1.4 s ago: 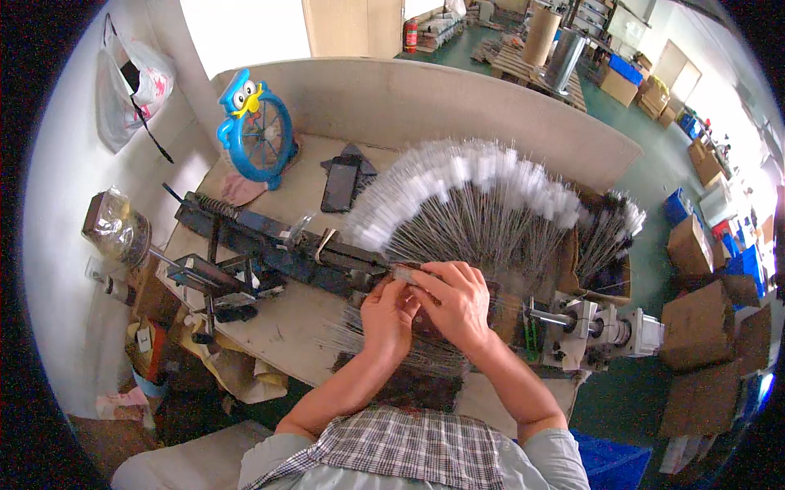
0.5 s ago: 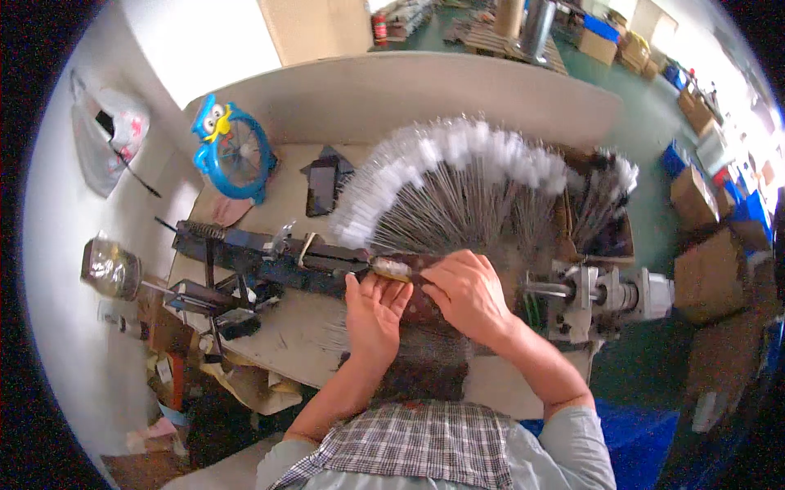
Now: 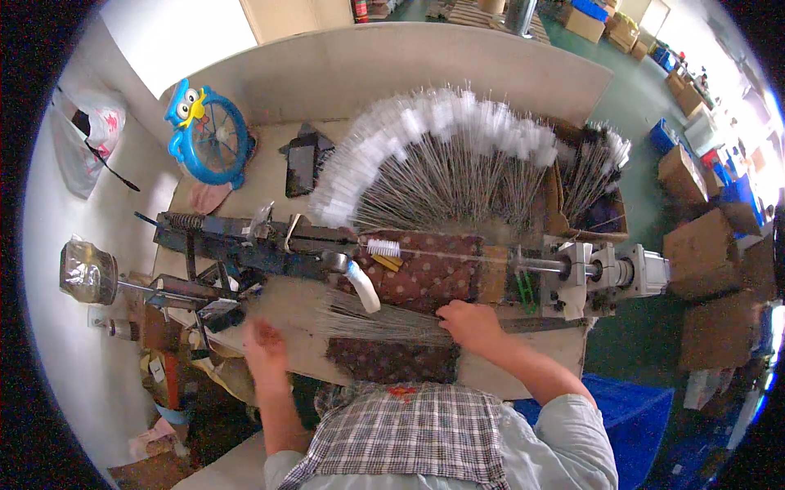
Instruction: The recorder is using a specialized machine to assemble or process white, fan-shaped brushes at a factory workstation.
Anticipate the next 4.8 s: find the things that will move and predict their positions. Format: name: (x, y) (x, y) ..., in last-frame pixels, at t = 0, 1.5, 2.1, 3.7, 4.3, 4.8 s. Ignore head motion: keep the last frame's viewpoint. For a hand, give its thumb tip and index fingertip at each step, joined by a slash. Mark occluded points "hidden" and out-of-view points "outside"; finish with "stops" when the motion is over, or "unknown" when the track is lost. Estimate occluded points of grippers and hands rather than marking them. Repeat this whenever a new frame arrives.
white-bristled wire brush: (385, 247) (385, 247) (412, 176) hidden hidden hidden
left hand: (251, 321)/(259, 323) (425, 313)/(438, 316) (496, 221)/(493, 221) (319, 291)/(335, 285) (373, 275)/(377, 276) (315, 283)/(319, 284)
right hand: (445, 323)/(445, 318) (468, 317)/(460, 303) (455, 318)/(451, 302) (359, 254)/(365, 249) (398, 259)/(389, 251) (401, 282)/(396, 272)

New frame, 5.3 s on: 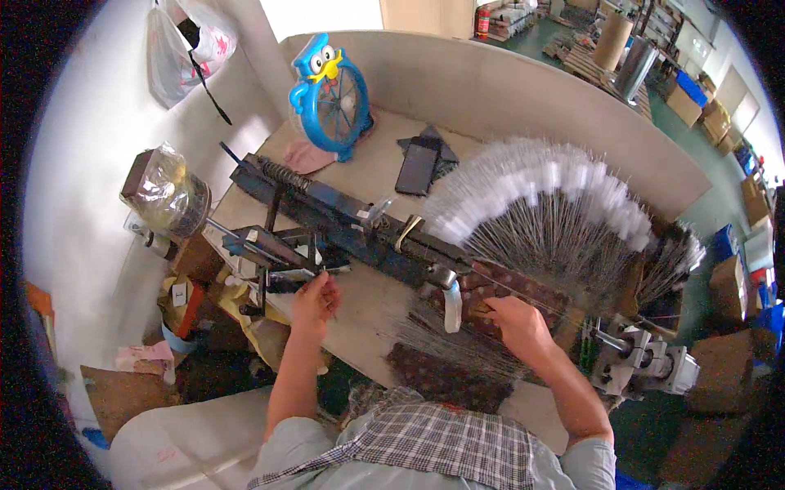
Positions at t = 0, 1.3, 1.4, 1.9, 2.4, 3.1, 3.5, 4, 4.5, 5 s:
small yellow clamp tool: (486, 307) (519, 288) (499, 268) (492, 283) hidden hidden hidden hidden hidden (485, 285)
left hand: (323, 275)/(328, 280) (481, 285)/(483, 288) (482, 283)/(485, 287) (471, 275)/(488, 287) (472, 279)/(477, 280) (471, 277)/(478, 284) (475, 281)/(480, 283) (483, 283)/(483, 279) (482, 284)/(482, 279) (452, 272)/(476, 272)
right hand: (498, 319)/(489, 300) (535, 293)/(536, 282) (516, 276)/(518, 266) (501, 282)/(499, 275) (496, 291)/(499, 274) (495, 297)/(498, 276) (500, 294)/(505, 272) (500, 296)/(502, 278) (502, 299)/(505, 281) (513, 303)/(517, 291)

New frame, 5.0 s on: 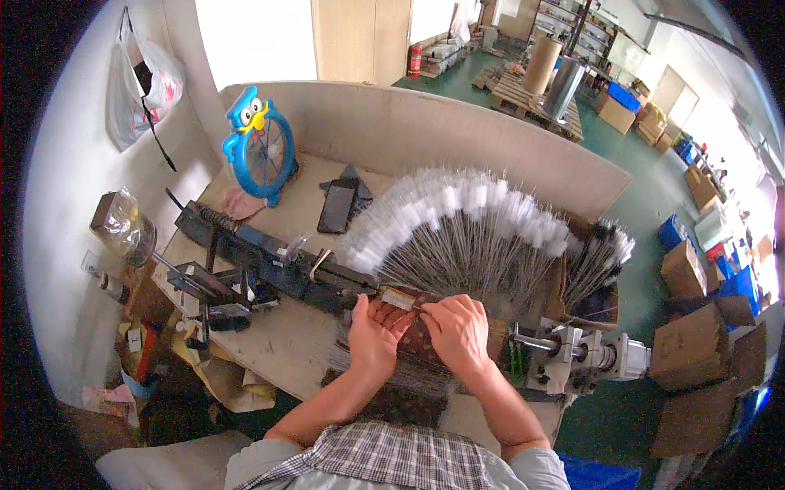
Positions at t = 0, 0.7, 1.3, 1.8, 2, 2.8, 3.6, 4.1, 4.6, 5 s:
white lever handle: hidden (382, 329) (382, 329) (383, 328) (352, 297) (323, 302) (323, 302) (323, 302) (380, 330) (367, 321)
white-bristled wire brush: (397, 298) (413, 301) (413, 301) (413, 301) (413, 301) (413, 313) hidden hidden hidden hidden
left hand: (365, 297)/(389, 296) (336, 330)/(342, 324) (197, 330)/(209, 330) (396, 338)/(397, 343) (330, 278)/(342, 302) (475, 325)/(479, 318) (351, 338)/(352, 337) (314, 300)/(346, 316) (377, 321)/(375, 328) (384, 334)/(371, 329)
right hand: (425, 320)/(427, 308) (462, 356)/(464, 348) (481, 379)/(485, 372) (482, 385)/(476, 375) (488, 383)/(485, 375) (519, 313)/(522, 305) (386, 295)/(392, 295) (387, 297)/(392, 294) (388, 318)/(386, 306) (438, 276)/(438, 266)

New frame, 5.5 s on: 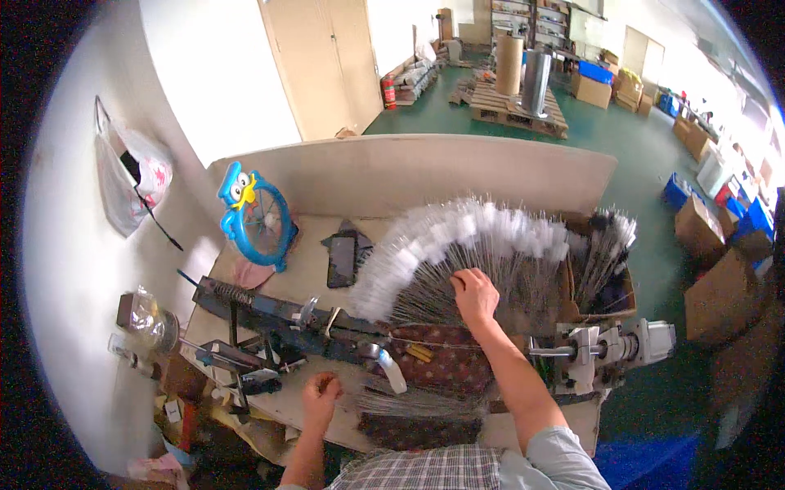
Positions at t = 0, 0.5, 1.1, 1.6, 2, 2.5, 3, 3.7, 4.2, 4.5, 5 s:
small yellow clamp tool: (420, 352) (415, 351) (431, 351) (466, 343) (441, 344) (417, 342) hidden hidden hidden hidden hidden
white-bristled wire brush: (420, 342) (420, 342) (420, 342) (420, 342) (413, 341) (409, 337) (408, 338) (405, 338) stops
left hand: (332, 379)/(329, 376) (293, 371)/(302, 373) (327, 380)/(330, 383) (440, 350)/(446, 350) (405, 345)/(413, 346) (404, 341)/(421, 350) (397, 343)/(408, 342) (404, 344)/(408, 343) stops
right hand: (454, 279)/(458, 277) (426, 353)/(428, 337) (457, 351)/(447, 338) (479, 344)/(476, 335) (461, 344)/(458, 334) (421, 337)/(423, 333) (415, 346)/(417, 327) (419, 352)/(410, 333) (427, 352)/(423, 334) stops

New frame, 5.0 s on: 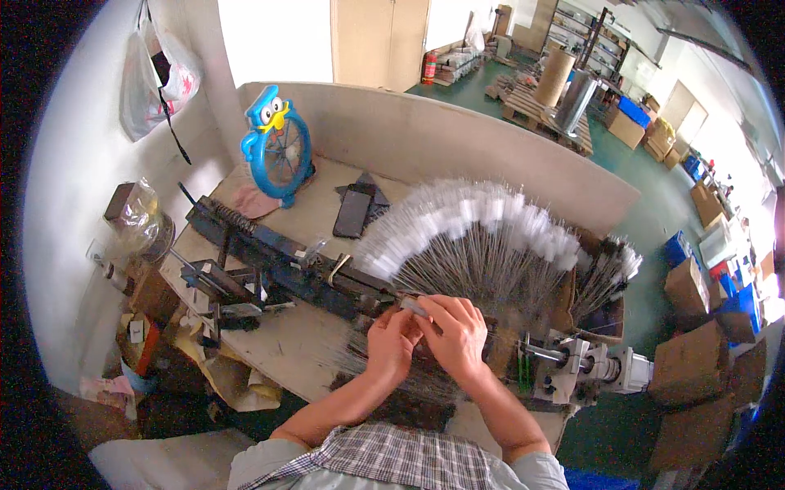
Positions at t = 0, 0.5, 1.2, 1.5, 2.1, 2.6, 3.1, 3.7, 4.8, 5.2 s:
white lever handle: (388, 334) (388, 334) (388, 334) (388, 334) (388, 334) (356, 311) (343, 306) (343, 306) (343, 306) (327, 301)
white-bristled wire brush: (413, 306) (416, 303) (441, 311) (441, 311) (441, 311) (441, 311) (486, 227) hidden hidden hidden
white-bristled wire brush: hidden hidden hidden hidden hidden hidden hidden (449, 303) (453, 324) (391, 298)
left hand: (404, 311)/(408, 306) (392, 304)/(408, 302) (354, 332)/(362, 328) (207, 327)/(220, 332) (322, 338)/(331, 340) (336, 303)/(371, 318) (500, 350)/(504, 339) (418, 355)/(423, 332) (440, 319)/(445, 322) (324, 304)/(346, 318)
right hand: (423, 318)/(424, 301) (441, 325)/(447, 312) (472, 369)/(468, 359) (475, 386)/(475, 378) (491, 390)/(480, 377) (514, 387)/(509, 380) (534, 334)/(533, 320) (489, 323)/(491, 317) (466, 331)/(464, 324) (399, 304)/(399, 299)

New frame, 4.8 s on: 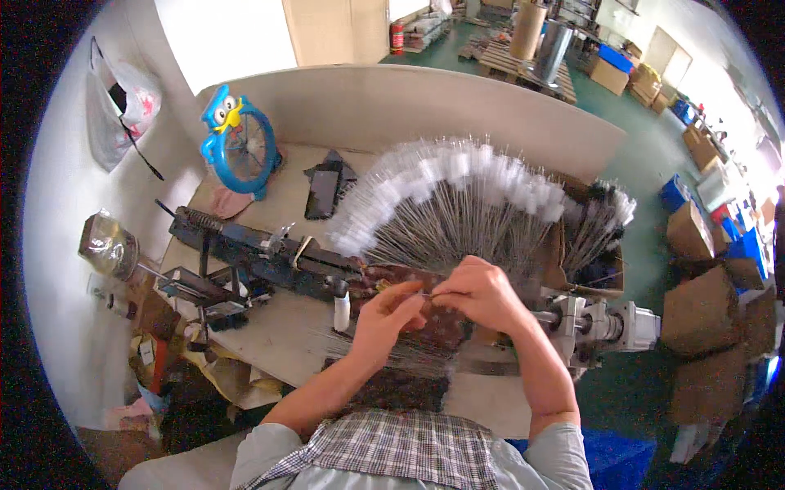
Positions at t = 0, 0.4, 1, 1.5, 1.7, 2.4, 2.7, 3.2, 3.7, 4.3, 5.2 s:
white lever handle: (341, 309) (289, 290) (366, 316) (356, 310) (356, 310) (356, 310) (356, 310) hidden hidden hidden hidden
small yellow clamp tool: (384, 285) (384, 285) (384, 285) (394, 301) (396, 305) (414, 284) (439, 295) (415, 281) (393, 281) hidden hidden
white-bristled wire brush: (427, 295) (361, 276) (373, 279) (392, 281) (392, 281) (392, 281) (392, 281) (394, 282) (385, 278) stops
left hand: (413, 291)/(422, 293) (301, 291)/(322, 302) (374, 308)/(379, 310) (309, 307)/(312, 308) (248, 309)/(261, 314) (367, 312)/(375, 314) (412, 294)/(418, 296) (380, 287)/(391, 288) (372, 279)/(392, 291) (370, 283)/(377, 283) (368, 285)/(377, 286)
right hand: (443, 300)/(440, 293) (371, 280)/(371, 275) (405, 296)/(396, 287) (402, 312)/(396, 297) (402, 313)/(397, 299) (429, 294)/(427, 279) (454, 299)/(453, 285) (432, 289)/(435, 276) (400, 279)/(400, 269) (386, 291)/(384, 274) (387, 293)/(384, 271)

